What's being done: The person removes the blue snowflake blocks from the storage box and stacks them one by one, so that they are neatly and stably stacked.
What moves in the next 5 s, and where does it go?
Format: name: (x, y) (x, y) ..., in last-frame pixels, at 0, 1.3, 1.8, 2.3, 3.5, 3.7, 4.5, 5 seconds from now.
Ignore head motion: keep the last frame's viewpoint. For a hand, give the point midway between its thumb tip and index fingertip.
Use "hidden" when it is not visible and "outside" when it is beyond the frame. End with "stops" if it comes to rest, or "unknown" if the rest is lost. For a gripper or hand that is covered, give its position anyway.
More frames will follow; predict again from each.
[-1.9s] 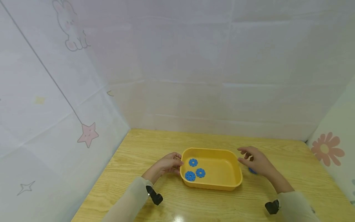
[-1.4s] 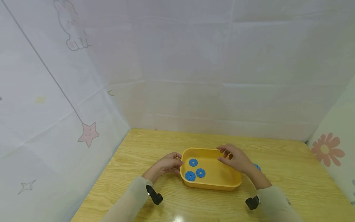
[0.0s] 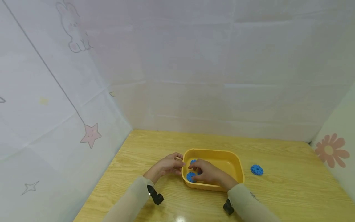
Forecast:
blue snowflake block: (191, 176) (193, 171) (201, 164) (215, 159) (252, 160) (256, 162) (260, 168) (259, 168)
right hand: (186, 174) (186, 172) (194, 166) (208, 160) (247, 161) (249, 162) (253, 168) (253, 169)

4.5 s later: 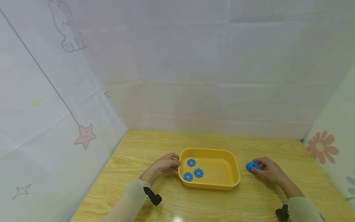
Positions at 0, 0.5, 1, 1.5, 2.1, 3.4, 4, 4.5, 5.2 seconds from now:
right hand: (248, 166) (248, 167) (248, 166) (236, 155) (211, 157) (185, 174) (184, 177) (184, 177) (183, 175)

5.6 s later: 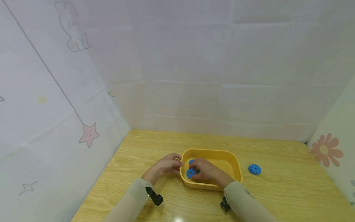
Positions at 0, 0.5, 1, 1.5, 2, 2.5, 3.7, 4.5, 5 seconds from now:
blue snowflake block: (191, 173) (202, 165) (223, 156) (241, 156) (252, 160) (256, 165) (256, 168) stops
right hand: (186, 174) (197, 166) (218, 157) (236, 156) (246, 160) (251, 165) (251, 169) (247, 163) (223, 159)

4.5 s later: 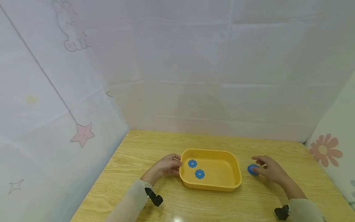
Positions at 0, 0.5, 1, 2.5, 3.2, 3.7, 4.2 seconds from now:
blue snowflake block: (200, 174) (200, 174) (200, 174) (200, 174) (201, 174) (201, 173) (204, 167)
right hand: (247, 163) (223, 159) (204, 165) (194, 175) (194, 175) (195, 174) (199, 168)

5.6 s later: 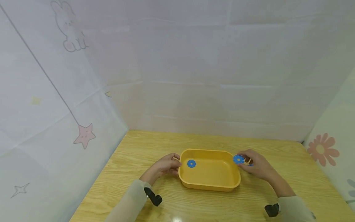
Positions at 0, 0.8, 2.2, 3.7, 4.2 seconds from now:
blue snowflake block: (239, 160) (252, 164) (254, 167) stops
right hand: (233, 160) (247, 164) (249, 169) (205, 158) (195, 161)

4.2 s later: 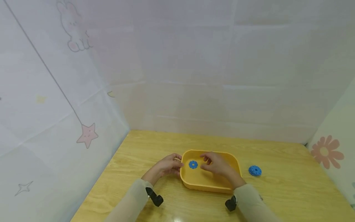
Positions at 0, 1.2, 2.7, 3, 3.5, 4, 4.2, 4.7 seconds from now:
blue snowflake block: (193, 165) (193, 165) (195, 167) (196, 164) (201, 161) (211, 157) (215, 156) (227, 155)
right hand: (196, 162) (188, 166) (190, 168) (191, 166) (195, 161) (205, 159) (209, 157) (221, 156)

